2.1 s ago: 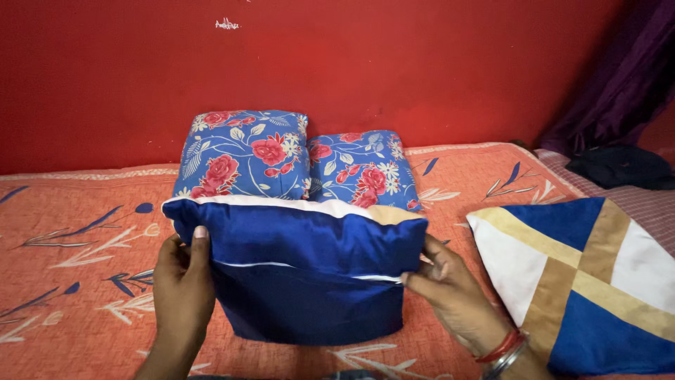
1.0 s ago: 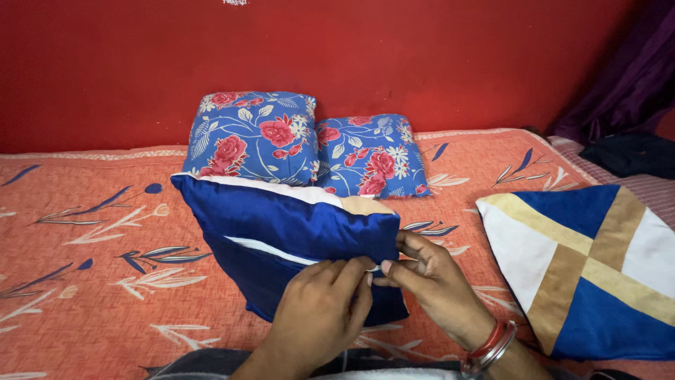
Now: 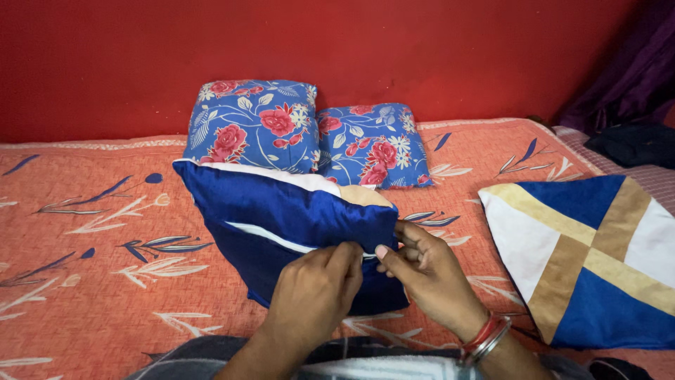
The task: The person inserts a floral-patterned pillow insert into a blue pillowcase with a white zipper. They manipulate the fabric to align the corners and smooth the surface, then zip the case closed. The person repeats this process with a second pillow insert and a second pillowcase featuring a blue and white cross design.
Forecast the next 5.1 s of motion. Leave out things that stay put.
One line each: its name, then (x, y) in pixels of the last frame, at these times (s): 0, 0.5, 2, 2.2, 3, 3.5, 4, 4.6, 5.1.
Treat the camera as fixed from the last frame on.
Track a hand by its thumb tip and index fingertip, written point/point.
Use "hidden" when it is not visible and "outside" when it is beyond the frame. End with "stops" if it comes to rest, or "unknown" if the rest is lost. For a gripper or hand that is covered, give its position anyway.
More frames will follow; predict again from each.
blue satin pillowcase with white zipper: (297, 236) (294, 237) (293, 234) (294, 234) (308, 234) (310, 235) (307, 236) (308, 236) (315, 234)
left hand: (360, 265)/(351, 261) (367, 268)/(352, 266) (367, 264)/(360, 261) (365, 263)/(356, 267) (344, 253)/(333, 258) (356, 260)/(347, 258) (361, 258)/(348, 253) (359, 259)/(350, 250) (331, 243)/(324, 242)
right hand: (379, 254)/(374, 230) (376, 267)/(373, 235) (376, 246)/(366, 234) (378, 243)/(369, 234) (398, 234)/(395, 228) (365, 260)/(361, 235) (372, 257)/(368, 245) (372, 255)/(370, 245) (384, 244)/(384, 239)

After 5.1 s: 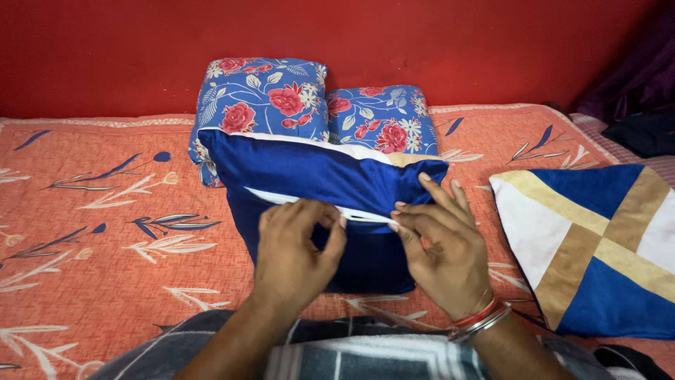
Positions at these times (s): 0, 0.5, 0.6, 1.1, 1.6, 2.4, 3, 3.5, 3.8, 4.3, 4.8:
blue satin pillowcase with white zipper: (325, 212) (331, 212) (336, 212) (343, 220) (354, 214) (368, 222) (370, 229) (372, 225) (374, 224) (380, 221) (385, 224)
left hand: (341, 221)/(334, 220) (342, 227)/(335, 224) (356, 234)/(350, 230) (370, 243)/(361, 241) (349, 228)/(340, 227) (353, 241)/(344, 239) (364, 250)/(354, 240) (352, 235)/(338, 237) (336, 229)/(323, 228) (336, 235)/(326, 231) (353, 238)/(337, 240)
right hand: (396, 224)/(396, 220) (386, 236)/(392, 211) (370, 245)/(374, 209) (383, 235)/(382, 229) (394, 225)/(395, 220) (390, 237)/(393, 200) (379, 239)/(376, 225) (382, 235)/(381, 222) (390, 229)/(389, 219) (386, 231)/(388, 199) (389, 231)/(385, 220)

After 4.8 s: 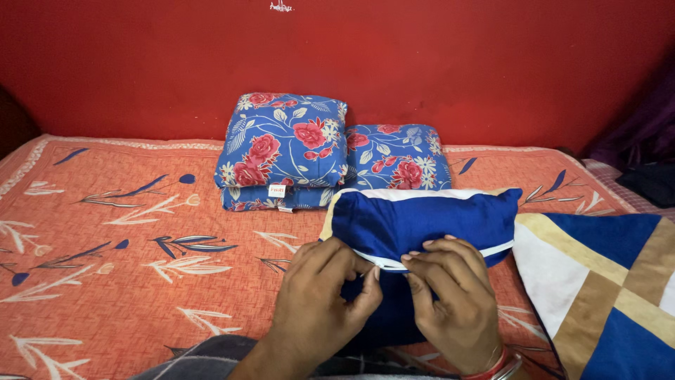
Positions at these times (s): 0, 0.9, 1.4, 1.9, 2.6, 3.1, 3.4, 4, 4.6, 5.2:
blue satin pillowcase with white zipper: (408, 264) (408, 267) (393, 268) (391, 269) (403, 271) (400, 275) (403, 277) (400, 284) (394, 285) (390, 269)
blue floral pillow insert: hidden hidden hidden (396, 259) (403, 269) (402, 271) (403, 271) (402, 275) (399, 267) (395, 259)
left hand: (376, 275)/(362, 275) (356, 254)/(323, 208) (346, 263)/(299, 186) (340, 264)/(305, 187) (358, 262)/(360, 225) (354, 262)/(343, 229) (350, 253)/(348, 216) (334, 248)/(334, 222) (326, 235)/(330, 211) (407, 292)/(371, 220)
right hand: (410, 270)/(407, 259) (411, 270)/(413, 265) (404, 274)/(408, 267) (410, 266)/(413, 224) (380, 293)/(394, 236) (372, 299)/(390, 227) (377, 286)/(403, 231) (385, 290)/(380, 247) (377, 285)/(394, 227) (393, 287)/(405, 230)

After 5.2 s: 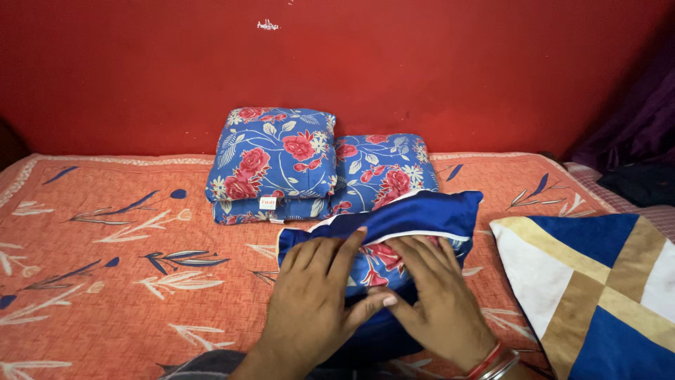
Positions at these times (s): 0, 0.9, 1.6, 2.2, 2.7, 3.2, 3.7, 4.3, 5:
blue satin pillowcase with white zipper: (378, 278) (380, 283) (346, 270) (324, 269) (324, 274) (325, 273) (327, 274) (362, 274) (354, 276)
blue floral pillow insert: (382, 267) (386, 262) (357, 261) (313, 267) (314, 272) (314, 271) (322, 273) (370, 253) (423, 260)
left hand: (394, 300)/(357, 229) (349, 285)/(361, 280) (337, 277)/(327, 246) (394, 296)/(375, 241) (372, 279)/(359, 265) (354, 283)/(354, 263) (373, 288)/(375, 266) (308, 243)/(304, 216) (358, 268)/(352, 238)
right hand: (382, 295)/(392, 238) (445, 236)/(465, 216) (418, 263)/(426, 233) (404, 276)/(395, 239) (390, 277)/(393, 251) (385, 295)/(395, 249) (401, 306)/(401, 267) (426, 271)/(433, 244) (382, 284)/(396, 229)

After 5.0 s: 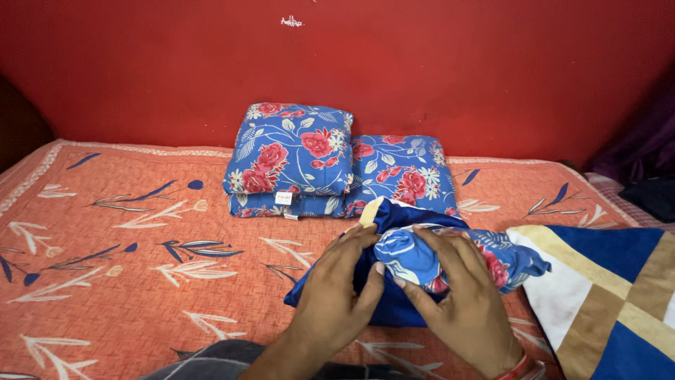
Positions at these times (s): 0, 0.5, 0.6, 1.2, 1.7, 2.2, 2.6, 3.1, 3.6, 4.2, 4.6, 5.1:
blue satin pillowcase with white zipper: (374, 274) (374, 285) (373, 286) (376, 289) (383, 288) (386, 290) (373, 282) (389, 292) (361, 290) (357, 278) (360, 277) (364, 276)
blue floral pillow insert: (445, 262) (444, 270) (445, 271) (441, 271) (439, 267) (437, 263) (434, 252) (398, 239) (334, 246) (311, 253) (313, 258) (313, 263)
left hand: (380, 266)/(374, 237) (372, 274)/(362, 244) (370, 276)/(364, 242) (353, 273)/(367, 245) (347, 268)/(358, 244) (344, 266)/(355, 240) (403, 279)/(363, 214) (362, 248)/(315, 200) (400, 286)/(407, 232) (378, 278)/(380, 243) (383, 286)/(378, 258) (389, 291)/(383, 265)
right hand: (402, 284)/(419, 229) (404, 278)/(417, 251) (407, 278)/(421, 253) (423, 269)/(435, 257) (436, 259)/(452, 248) (448, 252)/(458, 245) (421, 267)/(439, 217) (460, 248)/(469, 221) (412, 276)/(425, 224) (401, 279)/(411, 262) (395, 277)/(410, 265) (400, 284)/(419, 264)

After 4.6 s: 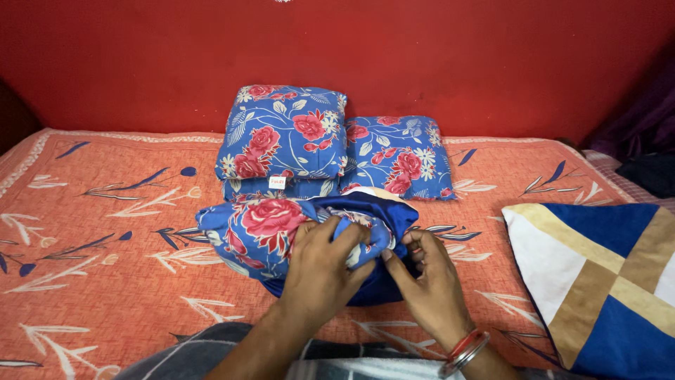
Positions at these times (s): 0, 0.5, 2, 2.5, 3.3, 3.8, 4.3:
blue satin pillowcase with white zipper: (350, 256) (353, 255) (351, 260) (360, 277) (361, 271) (300, 239) (325, 235)
blue floral pillow insert: (301, 239) (301, 243) (315, 241) (359, 230) (393, 213) (388, 217) (424, 250)
left hand: (372, 264)/(367, 237) (378, 269)/(371, 243) (380, 269)/(375, 217) (366, 252)/(370, 211) (314, 230)/(305, 205) (302, 204)/(309, 191) (361, 238)/(366, 216)
right hand: (385, 255)/(401, 244) (391, 262)/(410, 242) (407, 260)/(421, 217) (430, 249)/(438, 219) (462, 241)/(472, 214) (437, 261)/(445, 233) (392, 269)/(395, 221)

